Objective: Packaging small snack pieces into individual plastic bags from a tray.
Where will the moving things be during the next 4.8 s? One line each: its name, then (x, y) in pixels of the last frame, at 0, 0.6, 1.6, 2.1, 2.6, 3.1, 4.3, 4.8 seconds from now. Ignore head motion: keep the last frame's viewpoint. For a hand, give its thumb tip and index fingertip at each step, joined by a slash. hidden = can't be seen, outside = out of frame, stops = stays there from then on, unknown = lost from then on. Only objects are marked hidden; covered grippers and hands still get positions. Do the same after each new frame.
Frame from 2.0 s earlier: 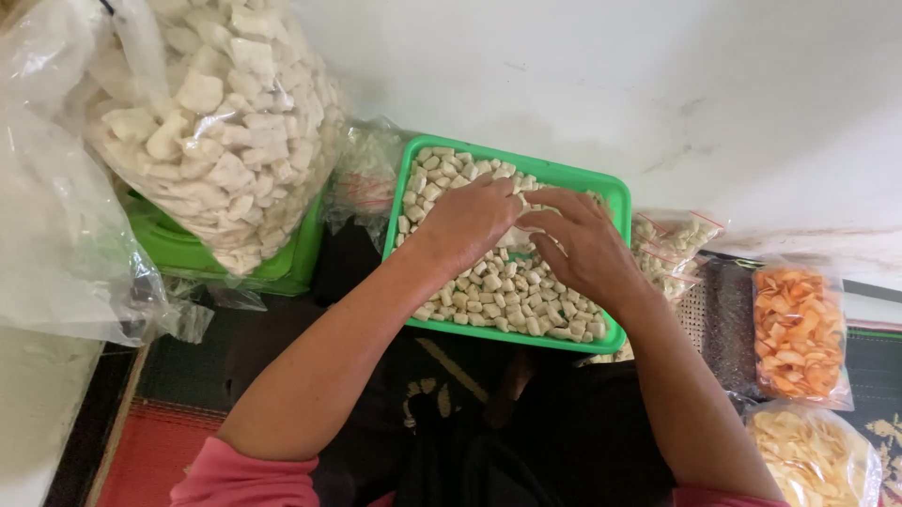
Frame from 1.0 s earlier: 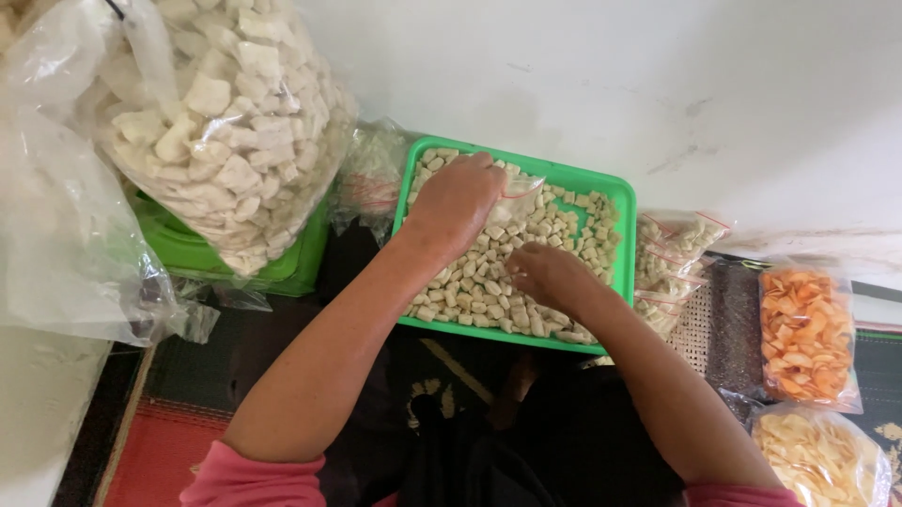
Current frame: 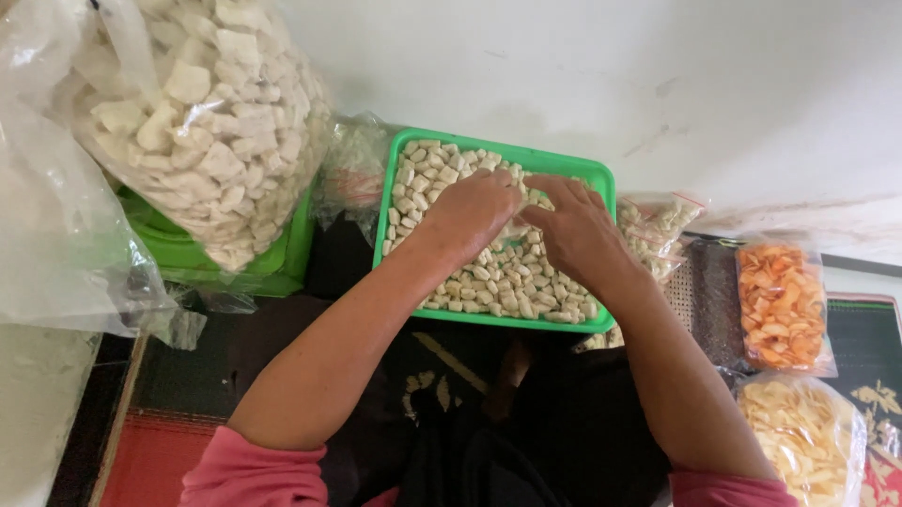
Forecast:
left hand: (497, 203)/(502, 211) (489, 199)/(500, 203) (487, 204)/(499, 213) (479, 194)/(488, 205) (494, 195)/(502, 202) (492, 193)/(504, 196) (494, 206)/(505, 211) (502, 205)/(514, 213)
right hand: (551, 223)/(526, 220) (575, 315)/(570, 298) (527, 286)/(520, 271) (554, 220)/(561, 207) (532, 201)/(526, 192) (573, 200)/(541, 185) (558, 205)/(564, 193) (562, 223)/(540, 223)

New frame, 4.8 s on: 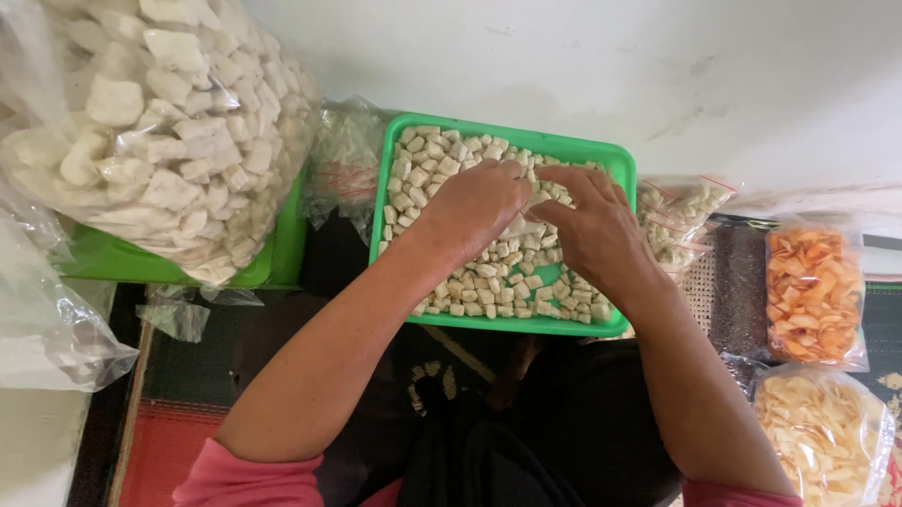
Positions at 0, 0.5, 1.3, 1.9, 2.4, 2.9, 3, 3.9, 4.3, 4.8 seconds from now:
small clear zip bag of snack pieces: (523, 220) (513, 194) (511, 188) (519, 220) (517, 225) (520, 191) (519, 192) (526, 215) (519, 219) (518, 215)
left hand: (497, 193)/(510, 202) (475, 182)/(490, 187) (468, 181)/(484, 185) (492, 196)/(500, 202) (498, 201)/(506, 202) (481, 185)/(490, 195) (479, 186)/(488, 196) (496, 201)/(505, 199) (497, 197)/(507, 199) (492, 191)/(500, 196)
right hand: (564, 212)/(539, 212) (559, 244)/(542, 222) (545, 219)/(540, 203) (537, 205)/(525, 200) (557, 226)/(521, 214) (541, 253)/(530, 236) (536, 252)/(524, 236) (553, 199)/(538, 190) (561, 205)/(532, 202) (566, 209)/(532, 209)

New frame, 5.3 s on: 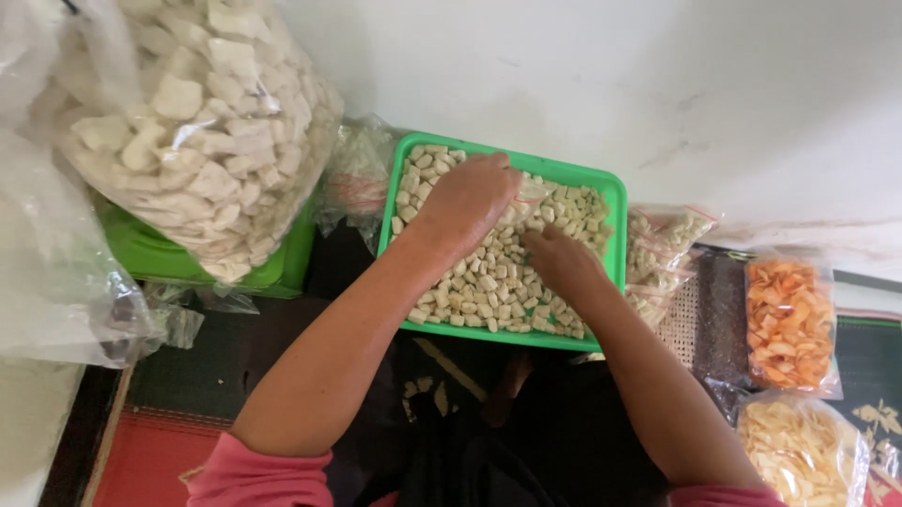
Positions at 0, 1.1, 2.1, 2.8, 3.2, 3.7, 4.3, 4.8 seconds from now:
small clear zip bag of snack pieces: (524, 201) (524, 229) (521, 236) (527, 214) (524, 212) (522, 217) (523, 238) (524, 232)
left hand: (494, 197)/(503, 197) (501, 206)/(512, 213) (501, 212)/(509, 217) (493, 189)/(505, 197) (491, 189)/(504, 198) (489, 193)/(499, 202) (502, 211)/(512, 218) (505, 209)/(515, 215)
right hand: (537, 260)/(526, 240) (550, 209)/(534, 199) (549, 218)/(531, 221) (535, 275)/(521, 254) (536, 271)/(522, 250) (545, 244)/(531, 234) (552, 218)/(539, 210) (563, 212)/(557, 200)

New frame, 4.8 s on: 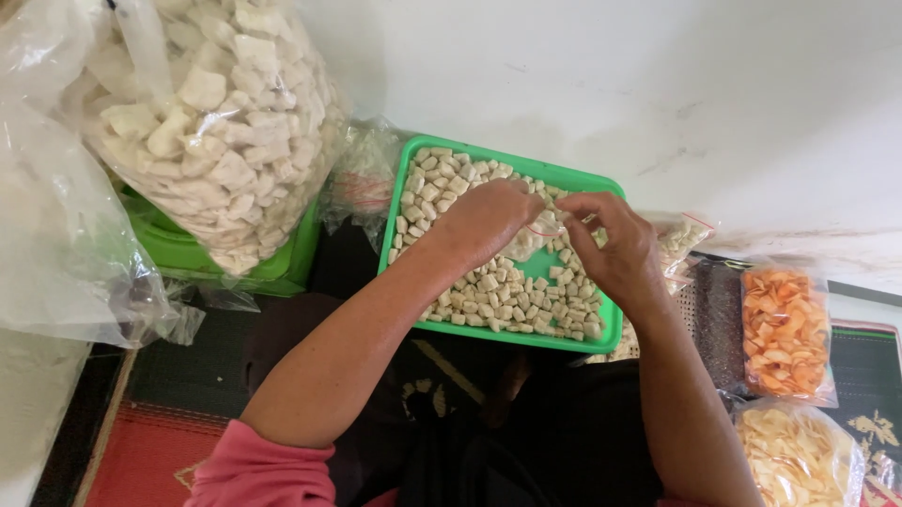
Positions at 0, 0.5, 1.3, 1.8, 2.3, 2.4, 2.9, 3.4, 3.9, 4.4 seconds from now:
right hand: (569, 216)/(563, 204) (552, 222)/(554, 217) (565, 240)/(557, 234) (555, 251)/(552, 245) (553, 219)/(546, 218) (553, 222)/(542, 221) (546, 241)/(544, 223) (552, 236)/(544, 219) (555, 230)/(541, 225) (554, 227)/(538, 221)

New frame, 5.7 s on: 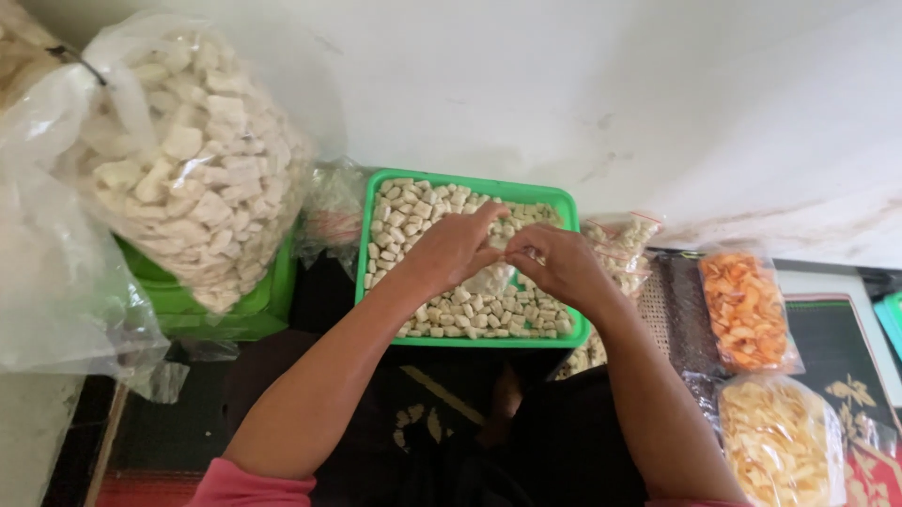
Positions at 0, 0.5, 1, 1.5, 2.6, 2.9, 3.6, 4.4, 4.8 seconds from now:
small clear zip bag of snack pieces: (492, 275) (510, 267) (500, 265) (628, 259) (619, 246) (600, 240) (619, 234) stops
small empty clear zip bag: hidden hidden hidden hidden hidden hidden hidden (342, 179) (474, 236)
left hand: (499, 252)/(504, 213) (510, 244)/(508, 249) (488, 252)/(479, 252) (446, 243)/(437, 221) (414, 270)/(413, 271) (385, 257)/(387, 258) (315, 210)/(327, 210) (334, 188)/(334, 176) (449, 246)/(460, 183)
right hand: (513, 260)/(512, 251) (522, 255)/(528, 242) (518, 253)/(513, 249) (669, 253)/(668, 246) (664, 230)/(667, 221) (630, 204)/(622, 197) (516, 227)/(499, 226) (514, 237)/(497, 237) (496, 236)/(496, 190)

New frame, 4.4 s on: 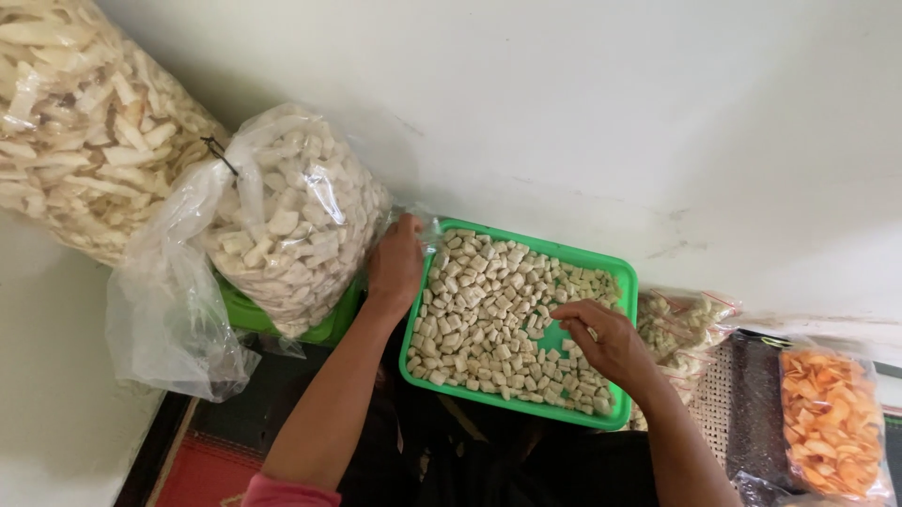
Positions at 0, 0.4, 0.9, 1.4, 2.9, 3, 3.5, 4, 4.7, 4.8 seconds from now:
small empty clear zip bag: (420, 232) (531, 310) (537, 299) (525, 324) (517, 319) (520, 321) (518, 319) (522, 326) (516, 320) (513, 321)
left hand: (412, 240)/(414, 228) (505, 316)/(525, 260) (529, 305)/(527, 302) (530, 309)/(522, 306) (522, 313)/(515, 309) (526, 320)/(512, 315) (534, 340)/(509, 331) (524, 330)/(523, 326) (527, 339)/(508, 330) (527, 346)/(506, 334)
right hand: (569, 318)/(552, 315) (552, 314)/(560, 267) (559, 305)/(570, 302) (552, 316)/(551, 301) (541, 331)/(538, 311) (544, 324)/(545, 299) (535, 327)/(527, 318) (540, 323)/(538, 308) (538, 322)/(524, 318) (535, 326)/(516, 321)

